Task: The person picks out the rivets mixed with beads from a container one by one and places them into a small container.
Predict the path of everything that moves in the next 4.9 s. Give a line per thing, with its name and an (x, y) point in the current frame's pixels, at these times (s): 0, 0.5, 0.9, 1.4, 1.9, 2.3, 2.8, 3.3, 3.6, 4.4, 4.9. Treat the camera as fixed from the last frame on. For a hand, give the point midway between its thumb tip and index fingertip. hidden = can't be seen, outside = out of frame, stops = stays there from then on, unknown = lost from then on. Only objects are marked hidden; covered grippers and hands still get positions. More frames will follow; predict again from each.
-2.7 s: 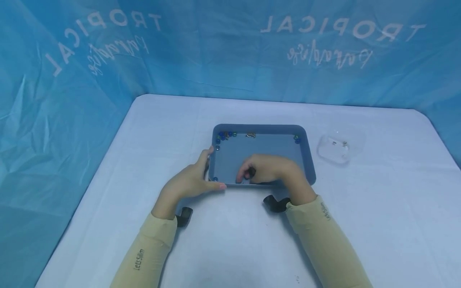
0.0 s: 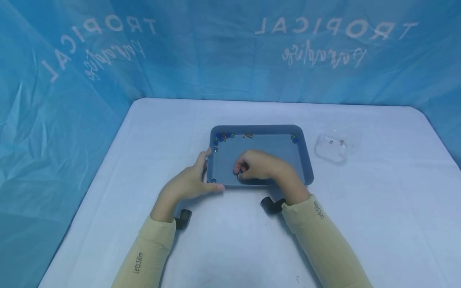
small metal rivet: (238, 174) (240, 159) (253, 147) (274, 136) (296, 130) (324, 123) (351, 121) (350, 133) hidden hidden hidden
right hand: (238, 178) (241, 161) (253, 150) (274, 139) (297, 131) (324, 124) (352, 121) (351, 133) (348, 134) (288, 114) (254, 127)

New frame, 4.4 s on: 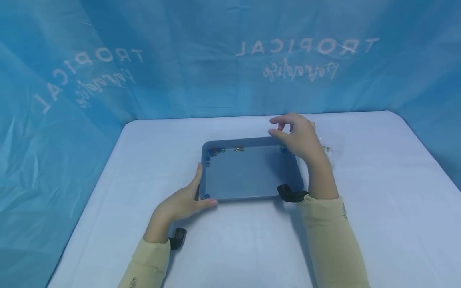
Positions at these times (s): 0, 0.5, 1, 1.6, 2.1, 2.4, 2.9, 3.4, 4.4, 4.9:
small metal rivet: hidden hidden hidden hidden (234, 151) (234, 151) (228, 143) (232, 128) (306, 106) (332, 112)
right hand: (271, 125) (241, 140) (234, 151) (235, 153) (235, 153) (235, 152) (230, 144) (235, 129) (306, 106) (334, 113)

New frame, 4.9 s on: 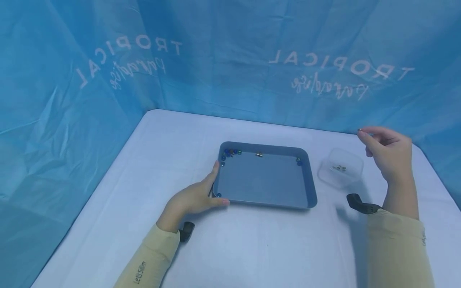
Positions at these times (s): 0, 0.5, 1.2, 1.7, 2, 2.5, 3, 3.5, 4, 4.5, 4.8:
small metal rivet: (359, 130) (351, 150) hidden hidden hidden hidden hidden hidden hidden hidden hidden
right hand: (361, 132) (354, 152) (339, 154) (286, 147) (271, 153) (261, 157) (263, 157) (263, 158) (263, 158) (262, 151) (263, 147)

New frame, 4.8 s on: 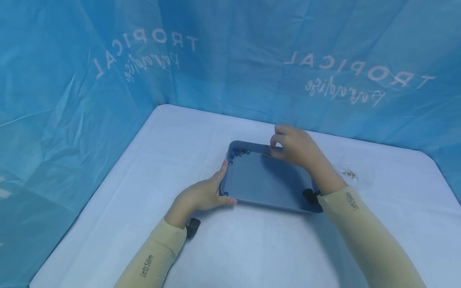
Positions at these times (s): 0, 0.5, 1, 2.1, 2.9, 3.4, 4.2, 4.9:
small metal rivet: (272, 149) (284, 140) (311, 135) (357, 164) hidden hidden hidden hidden
right hand: (274, 148) (287, 140) (313, 136) (361, 166) (305, 141) (267, 154) (267, 157) (268, 160)

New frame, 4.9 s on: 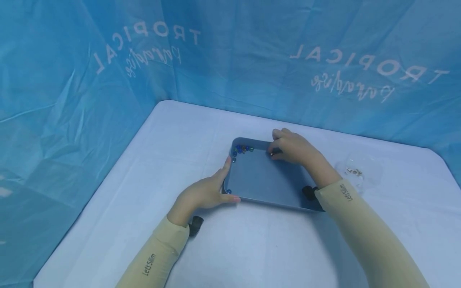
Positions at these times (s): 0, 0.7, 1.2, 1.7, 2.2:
small metal rivet: (272, 154) (271, 156) (264, 149) (277, 141) (308, 132)
right hand: (272, 157) (272, 158) (265, 150) (277, 144) (306, 135)

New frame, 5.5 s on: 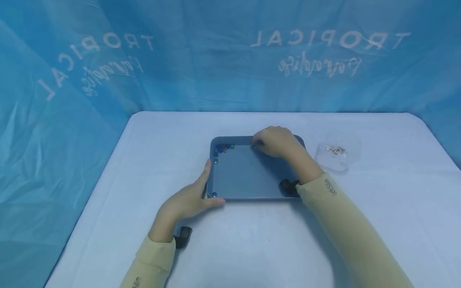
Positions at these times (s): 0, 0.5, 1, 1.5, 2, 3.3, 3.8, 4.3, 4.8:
small metal rivet: (254, 146) (259, 146) (254, 144) (254, 133) (262, 128) (337, 109) (346, 129) hidden hidden
right hand: (256, 147) (261, 149) (256, 146) (257, 135) (266, 130) (342, 111) (349, 131) (342, 136) (294, 116)

